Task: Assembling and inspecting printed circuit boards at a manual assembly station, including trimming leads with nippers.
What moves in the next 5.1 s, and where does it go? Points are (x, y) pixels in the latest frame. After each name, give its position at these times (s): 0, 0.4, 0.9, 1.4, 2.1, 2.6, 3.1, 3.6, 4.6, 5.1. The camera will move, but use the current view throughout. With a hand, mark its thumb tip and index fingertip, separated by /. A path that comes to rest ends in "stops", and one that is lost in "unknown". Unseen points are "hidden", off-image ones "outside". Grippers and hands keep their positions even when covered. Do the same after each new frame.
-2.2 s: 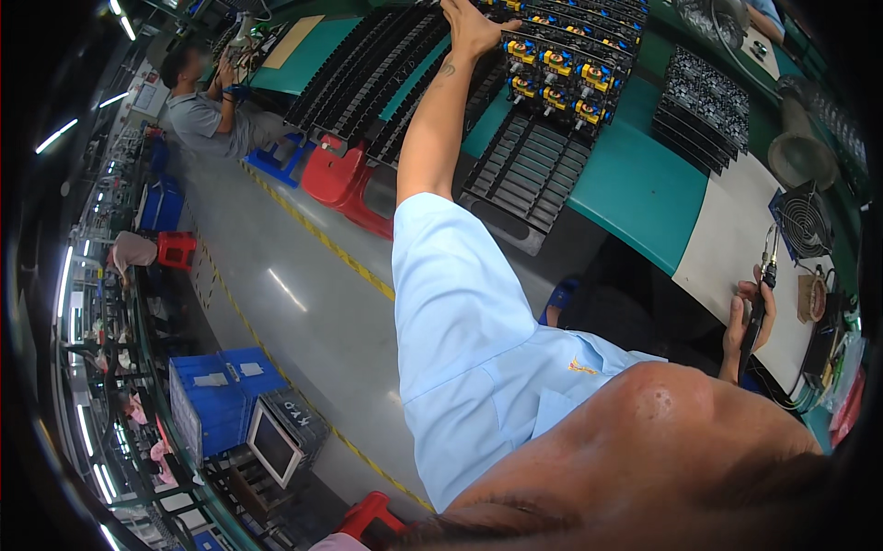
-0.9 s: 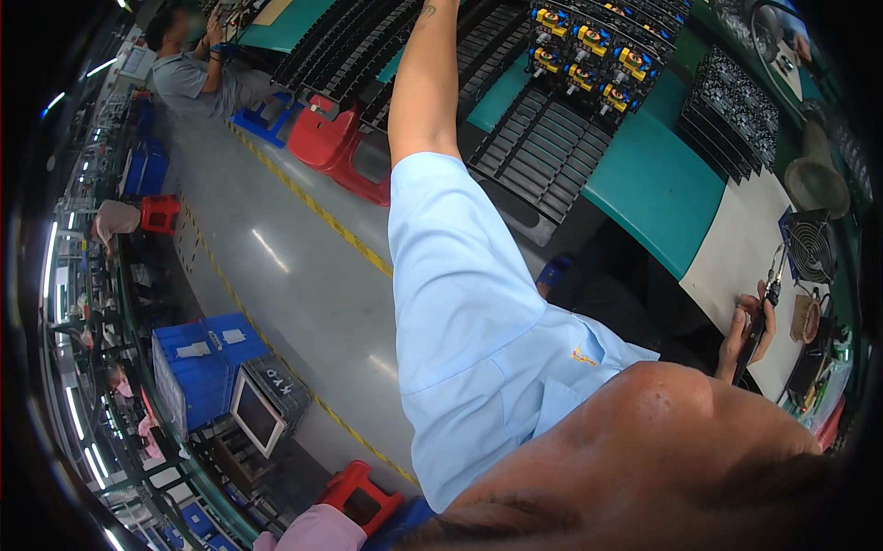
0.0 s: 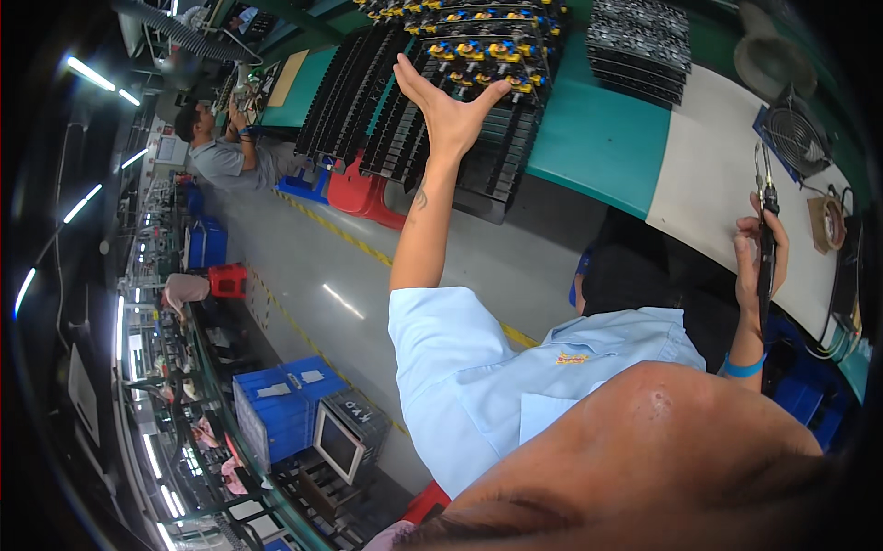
black soldering iron: (768, 207) (833, 242) (851, 254) (854, 253) (844, 224) (834, 213) (833, 219) (826, 216) (840, 231) (841, 226)
black circuit board panel: (640, 28) (640, 28) (640, 28) outside (733, 185) (731, 185) (735, 187) (725, 170) (732, 166) (727, 199)
left hand: (499, 83)/(406, 63) (594, 81)/(469, 39) (778, 89)/(727, 2) (797, 96)/(749, 3) (803, 165)/(790, 144) (792, 148)/(785, 142) (795, 165)/(796, 155) (789, 145)/(793, 137) (813, 175)/(822, 154) (792, 213)/(809, 208)
right hand: (740, 240)/(763, 210) (809, 266)/(826, 241) (829, 277)/(846, 254) (834, 273)/(851, 255) (827, 233)/(841, 222) (814, 216)/(831, 207) (812, 222)/(831, 216) (808, 219)/(824, 211) (814, 234)/(839, 227) (816, 240)/(839, 227)

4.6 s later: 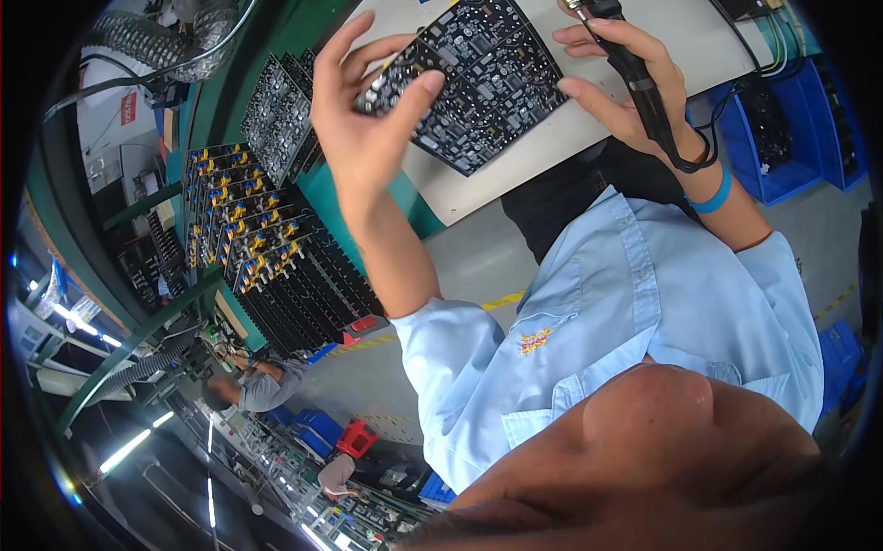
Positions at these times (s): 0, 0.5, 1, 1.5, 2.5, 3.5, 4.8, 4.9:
black soldering iron: (607, 17) (594, 14) (575, 55) (568, 74) (576, 65) (581, 68) (546, 74) (542, 78)
black circuit board panel: (469, 83) (497, 108) (477, 146) (471, 153) (477, 147) (482, 145) (470, 142) (469, 144)
left hand: (433, 80)/(391, 42) (491, 155)/(480, 144) (495, 185)/(434, 167) (516, 214)/(433, 170) (518, 203)/(478, 164) (518, 189)/(451, 168) (524, 194)/(456, 175) (522, 195)/(458, 177)
right hand: (573, 92)/(589, 25) (576, 111)/(585, 33) (559, 151)/(557, 80) (556, 171)/(549, 105) (559, 157)/(555, 97) (564, 154)/(562, 93) (551, 171)/(529, 108) (546, 174)/(525, 110)

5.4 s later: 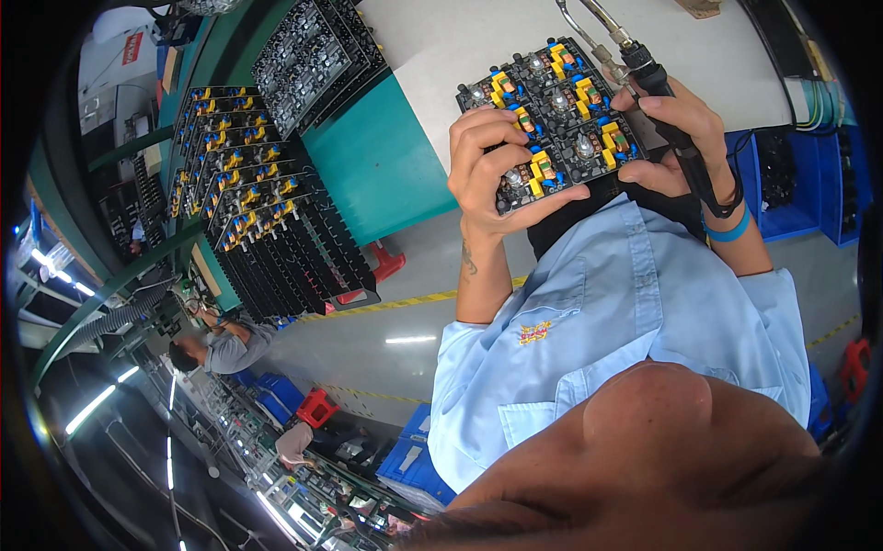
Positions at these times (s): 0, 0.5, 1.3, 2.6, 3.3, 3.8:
black soldering iron: (651, 80) (650, 78) (659, 84) (745, 74) (727, 79) (727, 76)
black circuit board panel: (546, 124) (547, 120) (551, 127) (589, 127) (608, 143) (549, 73)
left hand: (582, 189)/(532, 158) (583, 188)/(531, 158) (591, 201)/(452, 151) (562, 146)/(550, 129) (566, 151)/(561, 146) (538, 97)/(514, 51)
right hand: (621, 175)/(632, 104) (624, 176)/(637, 103) (627, 188)/(642, 111) (668, 151)/(725, 88) (668, 151)/(717, 94) (659, 126)/(715, 82)

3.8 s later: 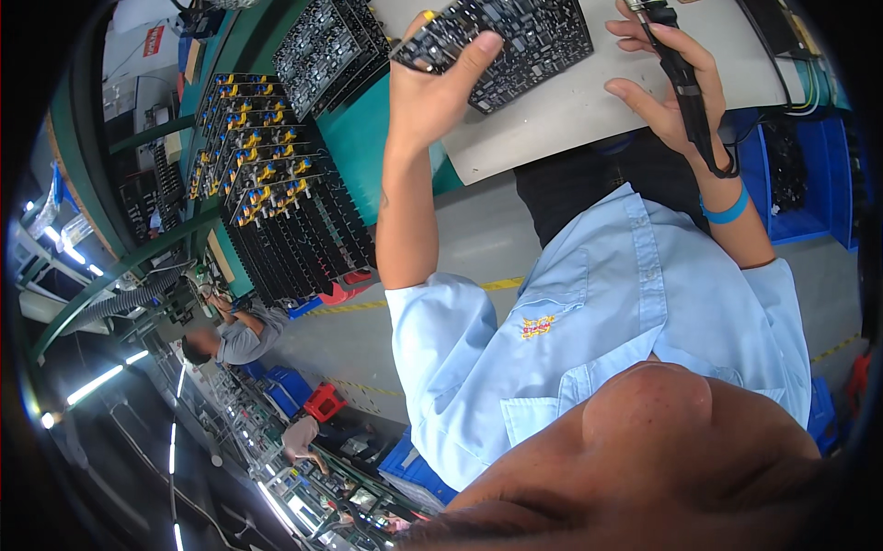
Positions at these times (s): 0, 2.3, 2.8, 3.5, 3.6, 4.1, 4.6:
black soldering iron: (661, 21) (584, 99) (691, 32) (632, 7) (630, 4) (625, 5) (622, 9)
black circuit board panel: (508, 41) hidden (501, 44) (527, 10) (528, 10) (527, 17) (526, 18)
right hand: (608, 75)/(647, 26) (594, 129)/(573, 106) (668, 50)/(668, 23) (620, 37)/(618, 10) (617, 32)/(617, 8) (609, 32)/(611, 6) (608, 38)/(610, 14)

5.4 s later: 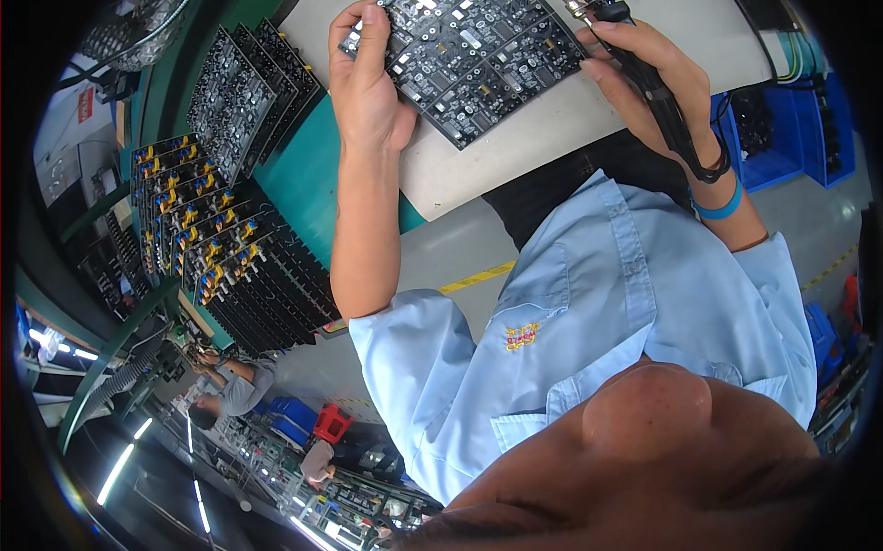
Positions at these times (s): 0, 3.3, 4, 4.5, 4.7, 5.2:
right hand: (592, 68)/(593, 26) (597, 59)/(597, 24) (603, 51)/(604, 17) (602, 52)/(603, 18) (599, 52)/(599, 18) (595, 54)/(594, 21)

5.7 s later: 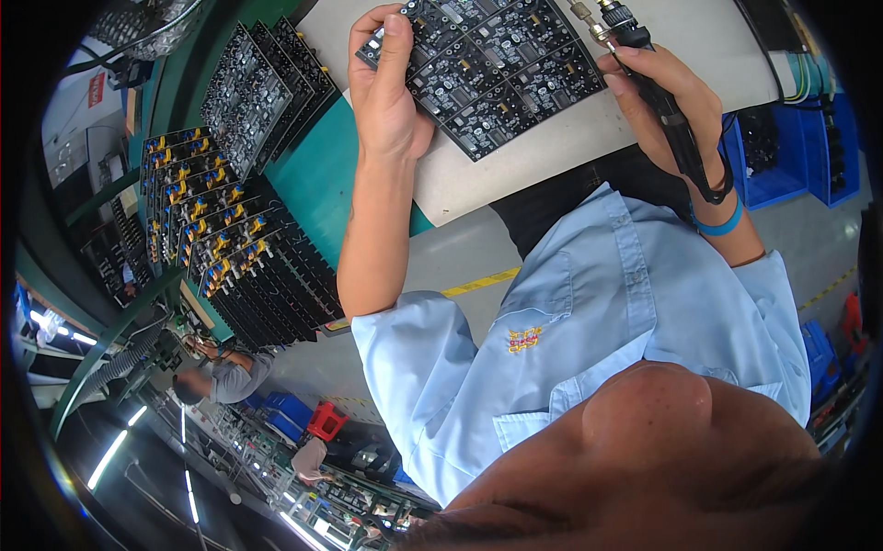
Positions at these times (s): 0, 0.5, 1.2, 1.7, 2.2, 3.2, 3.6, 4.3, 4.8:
black soldering iron: (633, 40) (631, 35) (620, 19) (616, 9) outside outside outside outside outside
black circuit board panel: (483, 63) (478, 59) (467, 47) (464, 30) (463, 8) outside outside outside outside
left hand: (394, 11)/(399, 5) (394, 10)/outside (398, 2)/outside outside outside unknown
right hand: (615, 82)/(616, 52) (611, 79)/(612, 45) (599, 67)/(600, 32) (603, 53)/(600, 18) (602, 40)/(592, 0) (612, 27)/outside (614, 29)/outside (654, 34)/outside (652, 44)/outside

